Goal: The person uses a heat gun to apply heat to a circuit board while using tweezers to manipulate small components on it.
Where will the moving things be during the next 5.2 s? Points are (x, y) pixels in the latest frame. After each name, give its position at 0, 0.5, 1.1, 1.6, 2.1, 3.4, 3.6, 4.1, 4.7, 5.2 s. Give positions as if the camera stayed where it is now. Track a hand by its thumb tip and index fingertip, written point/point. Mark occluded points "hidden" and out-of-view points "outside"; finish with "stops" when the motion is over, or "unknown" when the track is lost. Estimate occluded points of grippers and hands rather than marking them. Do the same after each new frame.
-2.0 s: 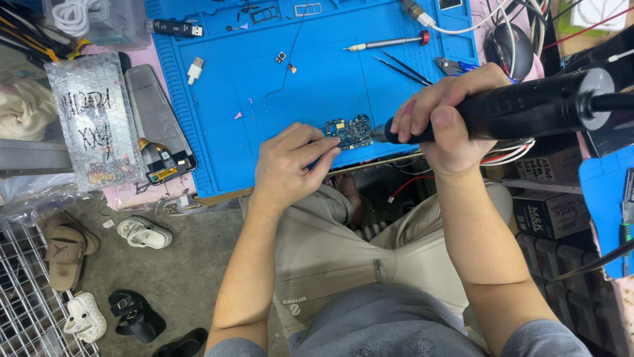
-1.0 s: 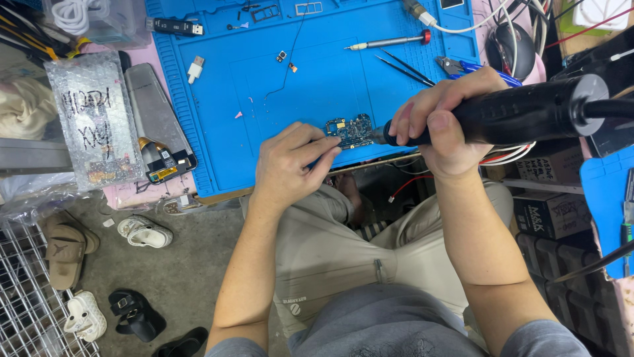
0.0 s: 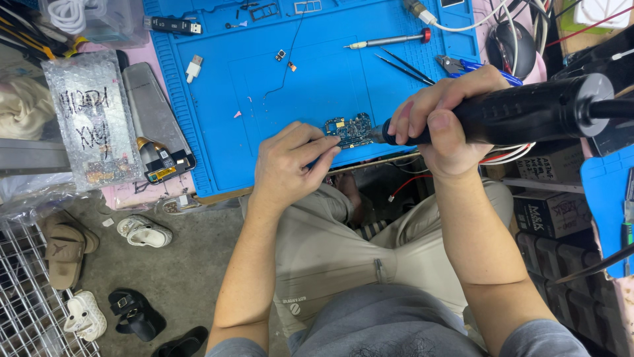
right hand: (434, 115)/(445, 106) (432, 115)/(444, 103) (430, 111)/(442, 105) (431, 111)/(442, 104) (431, 111)/(443, 104) (435, 110)/(448, 96) stops

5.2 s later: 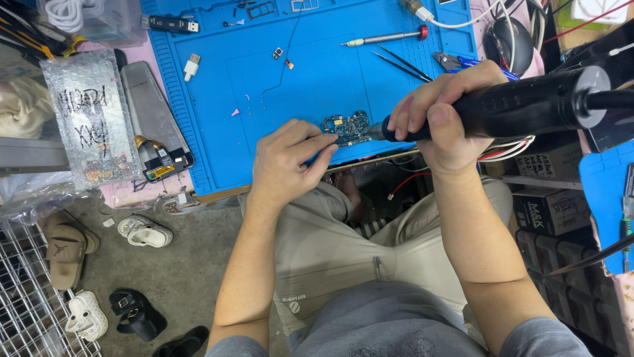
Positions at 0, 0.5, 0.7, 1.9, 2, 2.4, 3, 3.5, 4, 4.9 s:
black heat gun: (502, 109) (502, 109) (506, 109) (503, 109) (503, 109) (502, 109) (519, 88) (508, 90) stops
right hand: (436, 108)/(449, 94) (435, 107)/(448, 95) (439, 106)/(454, 92) (436, 106)/(449, 94) (435, 106)/(448, 94) (436, 106)/(447, 95) (468, 83)/(472, 80) (446, 86)/(457, 85) stops

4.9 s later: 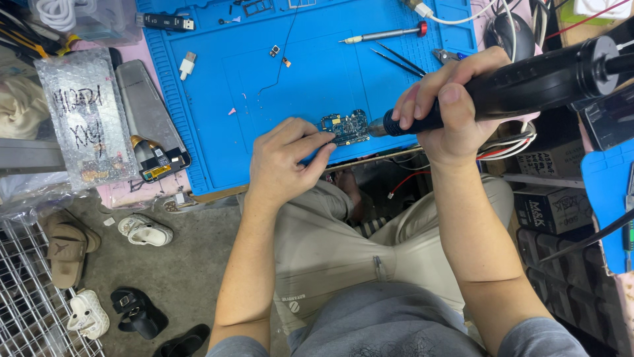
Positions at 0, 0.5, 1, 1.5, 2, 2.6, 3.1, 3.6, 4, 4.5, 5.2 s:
black heat gun: (508, 90) (509, 91) (508, 91) (504, 89) (503, 92) (502, 95) (501, 101) (503, 104) (502, 104) (499, 107) (502, 109)
right hand: (447, 84)/(458, 83) (447, 86)/(458, 84) (447, 86)/(457, 85) (443, 86)/(454, 84) (439, 88)/(452, 85) (437, 97)/(450, 89) (435, 103)/(447, 93) (436, 106)/(445, 99) (434, 107)/(444, 100) (430, 108)/(442, 102) (432, 113)/(445, 106)

